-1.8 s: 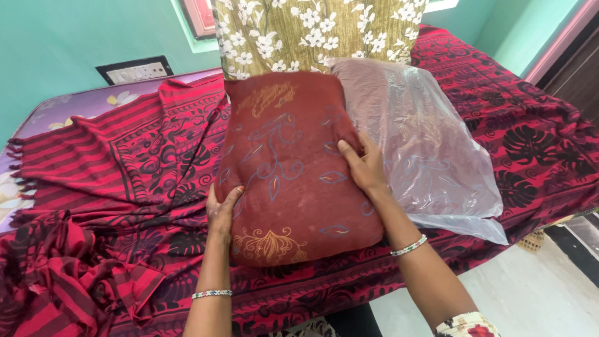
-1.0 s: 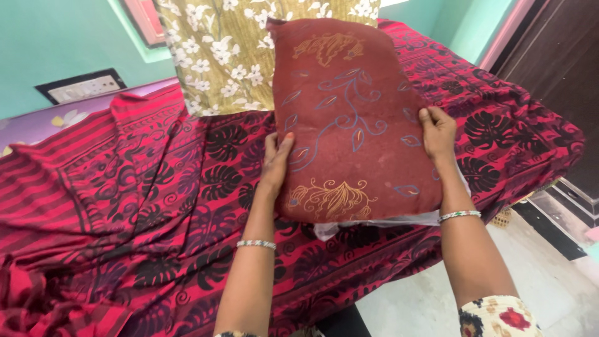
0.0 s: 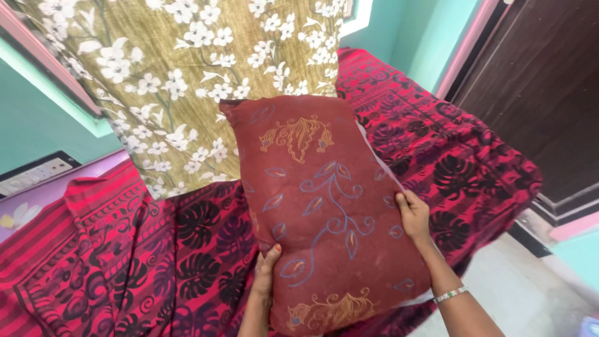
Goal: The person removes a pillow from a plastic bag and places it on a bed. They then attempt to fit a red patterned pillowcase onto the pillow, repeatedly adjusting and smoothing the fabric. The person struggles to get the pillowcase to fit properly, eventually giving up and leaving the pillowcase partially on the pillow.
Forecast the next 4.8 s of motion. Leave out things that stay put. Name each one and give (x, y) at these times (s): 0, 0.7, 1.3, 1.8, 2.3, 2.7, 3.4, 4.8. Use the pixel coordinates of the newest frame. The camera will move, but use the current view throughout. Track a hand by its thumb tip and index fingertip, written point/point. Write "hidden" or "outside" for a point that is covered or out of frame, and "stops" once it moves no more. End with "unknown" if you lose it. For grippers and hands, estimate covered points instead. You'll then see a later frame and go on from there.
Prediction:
maroon embroidered pillow: (326, 211) (341, 181) (342, 188) (348, 180) (391, 165) (391, 131) (389, 128) (407, 220)
pillow in clear plastic bag: (412, 301) (412, 301) (412, 301) (412, 301) (412, 301) (412, 301) (412, 301) (283, 241)
left hand: (277, 247)/(274, 235) (296, 241)/(288, 234) (301, 232)/(273, 197) (325, 212)/(280, 194) (359, 190)/(322, 172) (359, 151)/(333, 135) (316, 202)/(306, 190) (208, 255)/(210, 261)
right hand: (399, 193)/(402, 201) (404, 179)/(409, 187) (400, 172)/(399, 176) (398, 163)/(396, 176) (434, 147)/(434, 157) (435, 110)/(442, 108) (383, 147)/(387, 134) (300, 225)/(306, 209)

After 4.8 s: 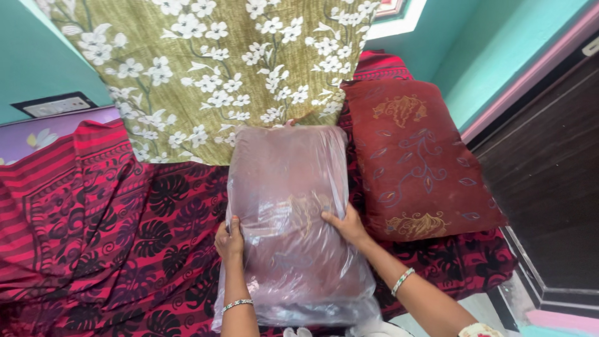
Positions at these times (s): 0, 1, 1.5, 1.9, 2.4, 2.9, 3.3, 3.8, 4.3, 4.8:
pillow in clear plastic bag: (292, 225) (441, 144) (427, 140) (427, 143) (403, 156) (322, 195) (309, 160) (312, 159) (308, 151) (308, 151)
left hand: (235, 217)/(232, 223) (393, 142)/(379, 140) (366, 164)/(352, 164) (354, 188)/(343, 190) (354, 200)/(329, 191) (282, 240)/(257, 236) (278, 194)/(255, 189) (274, 219)/(254, 215) outside outside
right hand: (324, 214)/(330, 202) (487, 124)/(502, 119) (478, 123)/(496, 121) (487, 124)/(503, 132) (442, 131)/(456, 127) (350, 160)/(358, 158) (338, 138)/(349, 126) (333, 152)/(338, 138) (259, 201)/(252, 189) (215, 296)/(194, 280)

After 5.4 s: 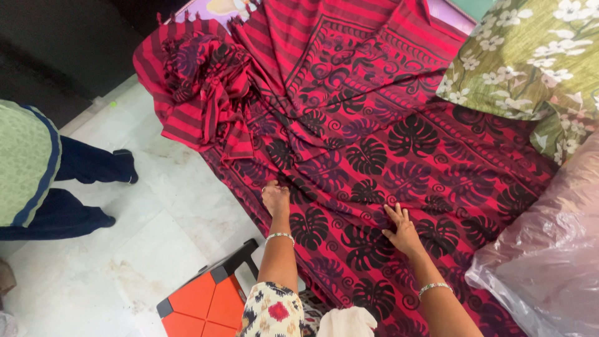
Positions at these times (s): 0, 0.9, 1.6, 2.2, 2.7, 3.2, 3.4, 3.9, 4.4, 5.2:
red leaf-patterned bedsheet: (402, 183) (402, 183) (412, 174) (409, 150) (387, 129) (360, 109) (365, 115) (377, 123) (371, 89) (379, 104)
crumpled red striped cloth: (206, 84) (206, 84) (206, 84) (206, 84) (208, 62) (219, 55) (211, 24) outside outside outside
left hand: (284, 189)/(277, 182) (295, 221)/(291, 192) (293, 189)/(292, 193) (240, 98)/(229, 86) (225, 92)/(208, 39) (215, 64)/(213, 40) (210, 30)/(204, 1) outside outside (245, 18)/(242, 8)
right hand: (383, 232)/(385, 205) (384, 226)/(389, 202) (375, 212)/(400, 197) (391, 162)/(401, 167) (317, 86)/(319, 85) (284, 77)/(298, 57) (301, 81)/(327, 67) (337, 77)/(352, 84) (313, 53)/(339, 33) (366, 66)/(378, 67)

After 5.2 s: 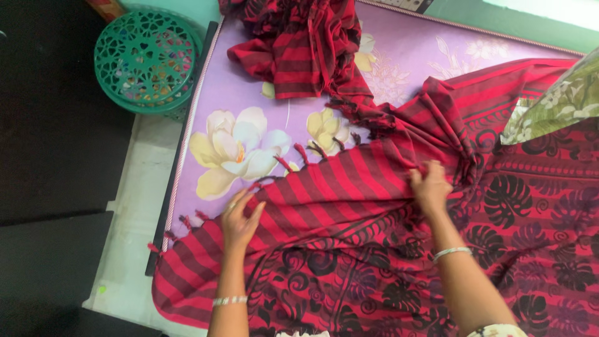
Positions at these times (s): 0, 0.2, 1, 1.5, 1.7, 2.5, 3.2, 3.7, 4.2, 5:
red leaf-patterned bedsheet: (482, 239) (482, 246) (481, 266) (475, 271) (477, 278) (484, 291) (463, 313) (449, 330) (450, 334) outside
left hand: (261, 204)/(250, 194) (235, 242)/(215, 232) (210, 280)/(202, 282) (204, 283)/(199, 284) (209, 283)/(200, 287) (229, 310)/(211, 307) (224, 314)/(213, 317) (221, 322)/(214, 322) (242, 295)/(233, 295) outside/(228, 336)
right hand: (412, 170)/(425, 164) (329, 217)/(334, 200) (319, 215)/(326, 198) (340, 230)/(338, 228) (342, 221)/(339, 216) (321, 314)/(323, 274) outside/(291, 324) (279, 336)/(282, 331) (297, 322)/(301, 323) outside/(274, 336)

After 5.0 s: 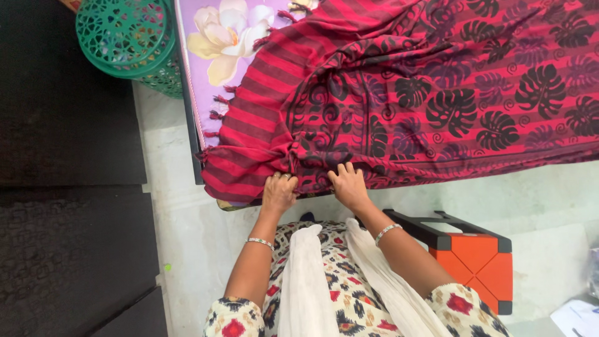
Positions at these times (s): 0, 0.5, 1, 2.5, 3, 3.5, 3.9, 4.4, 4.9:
red leaf-patterned bedsheet: (487, 84) (494, 79) (497, 71) (541, 52) (528, 60) (544, 33) (522, 49) (515, 55) (512, 53)
left hand: (296, 195)/(294, 186) (299, 163)/(296, 163) (311, 157)/(309, 126) (423, 136)/(420, 95) (424, 134)/(422, 90) (440, 84)/(424, 51) (434, 64)/(419, 38) (438, 61)/(414, 39) (433, 65)/(414, 43)
right hand: (333, 187)/(332, 176) (347, 170)/(353, 164) (403, 148)/(404, 144) (503, 133)/(515, 119) (495, 150)/(496, 144) (540, 78)/(540, 73) (544, 109)/(573, 94) (525, 121)/(560, 101) (526, 117)/(557, 96)

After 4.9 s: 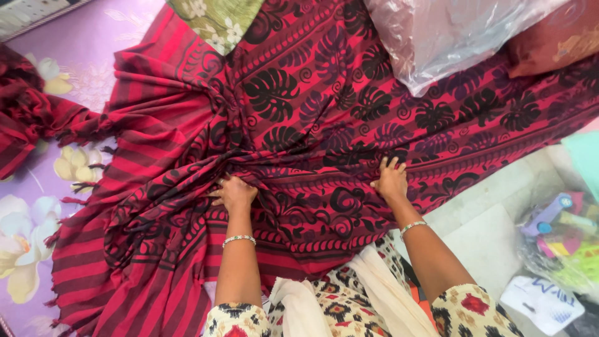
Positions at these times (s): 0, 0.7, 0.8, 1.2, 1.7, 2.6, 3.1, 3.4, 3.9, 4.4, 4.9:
red leaf-patterned bedsheet: (323, 140) (325, 139) (319, 137) (320, 132) (326, 130) (325, 130) (319, 126) (319, 123) (323, 130) (318, 137) (339, 144)
left hand: (252, 186)/(225, 173) (263, 189)/(251, 186) (271, 188)/(260, 186) (302, 176)/(294, 172) (402, 167)/(396, 135) (376, 154)/(373, 152) (369, 142)/(366, 142) (363, 155)/(359, 153) (364, 170)/(359, 167) (368, 172)/(357, 169) (313, 125)/(299, 120)
right hand: (372, 184)/(387, 156) (381, 133)/(383, 133) (383, 118)/(385, 119) (399, 139)/(391, 130) (452, 165)/(466, 139) (465, 63)/(469, 65) (495, 154)/(500, 138) (497, 142)/(502, 141) (531, 115)/(537, 115) (482, 117)/(482, 113) (388, 115)/(383, 113)

